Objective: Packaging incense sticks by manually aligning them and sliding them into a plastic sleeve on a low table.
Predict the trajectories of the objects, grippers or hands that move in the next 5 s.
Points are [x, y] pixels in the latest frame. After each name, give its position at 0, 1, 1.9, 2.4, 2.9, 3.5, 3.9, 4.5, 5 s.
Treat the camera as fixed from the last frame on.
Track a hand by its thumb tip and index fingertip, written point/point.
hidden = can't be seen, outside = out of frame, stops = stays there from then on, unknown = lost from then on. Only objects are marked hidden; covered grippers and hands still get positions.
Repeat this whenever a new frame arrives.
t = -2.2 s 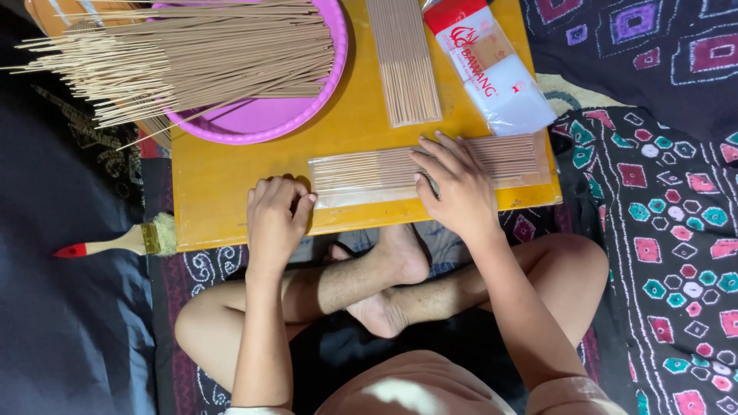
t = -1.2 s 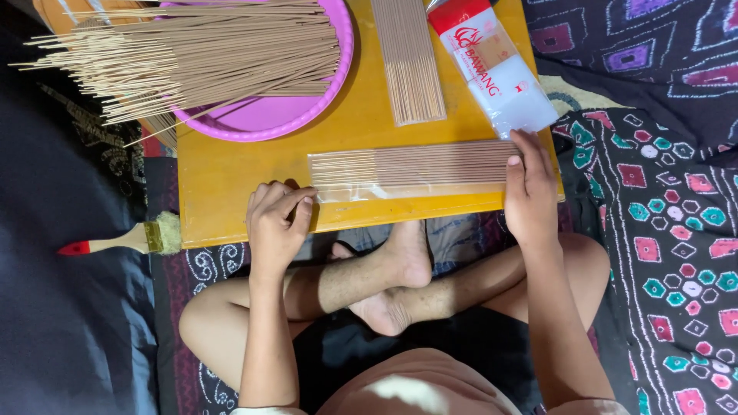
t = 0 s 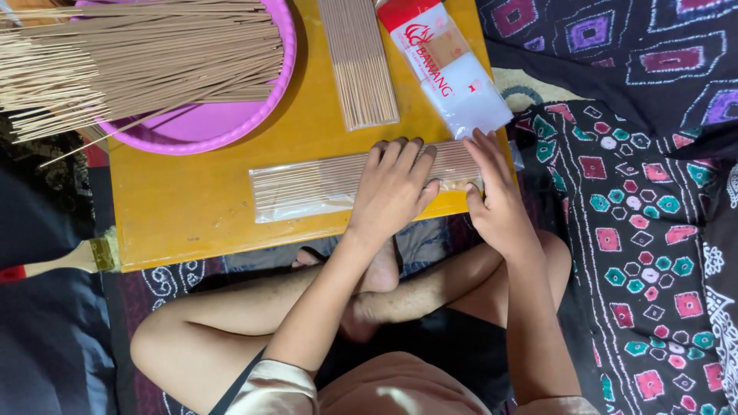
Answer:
left hand: [439, 180]/[434, 152] [308, 200]/[292, 195] [329, 199]/[319, 185] [336, 194]/[332, 165] [329, 199]/[330, 171] [308, 187]/[303, 190] [338, 215]/[326, 219] [311, 191]/[307, 202] [307, 189]/[304, 198]
right hand: [469, 186]/[461, 140] [449, 183]/[450, 172] [403, 209]/[378, 201] [404, 213]/[386, 205] [446, 197]/[427, 193] [406, 191]/[401, 161] [402, 194]/[400, 158] [399, 193]/[402, 151] [400, 195]/[404, 150]

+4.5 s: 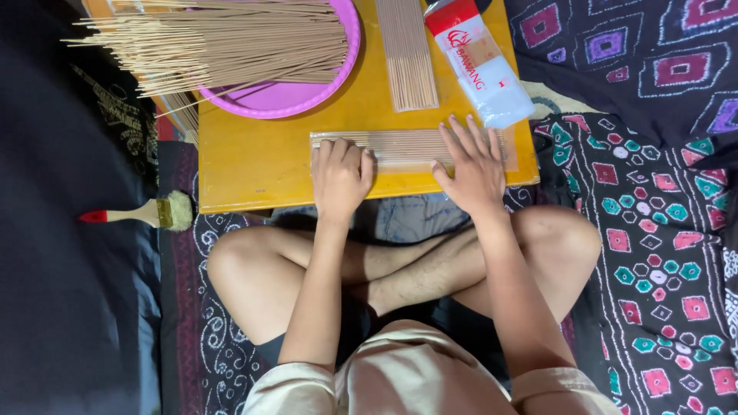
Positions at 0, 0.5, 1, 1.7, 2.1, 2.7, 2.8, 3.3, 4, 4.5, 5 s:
clear plastic sleeve of incense sticks: [413, 151] [413, 151] [414, 151] [413, 148] [416, 145] [414, 150] [411, 151] [398, 161] stops
left hand: [365, 150]/[359, 161] [362, 148]/[357, 158] [362, 149]/[359, 155] [390, 173]/[387, 167] [393, 165]/[382, 159] [387, 161]/[373, 167] [389, 161]/[378, 153] [400, 164]/[397, 137] [395, 164]/[397, 138] [396, 169]/[396, 139] [398, 165]/[401, 151]
right hand: [435, 163]/[439, 128] [435, 165]/[441, 127] [436, 165]/[441, 127] [433, 162]/[441, 123] [436, 164]/[440, 121] [432, 167]/[436, 125] [431, 167]/[435, 125] [428, 167]/[429, 133] [438, 167]/[446, 131] [440, 170]/[447, 132] [462, 156]/[453, 131]

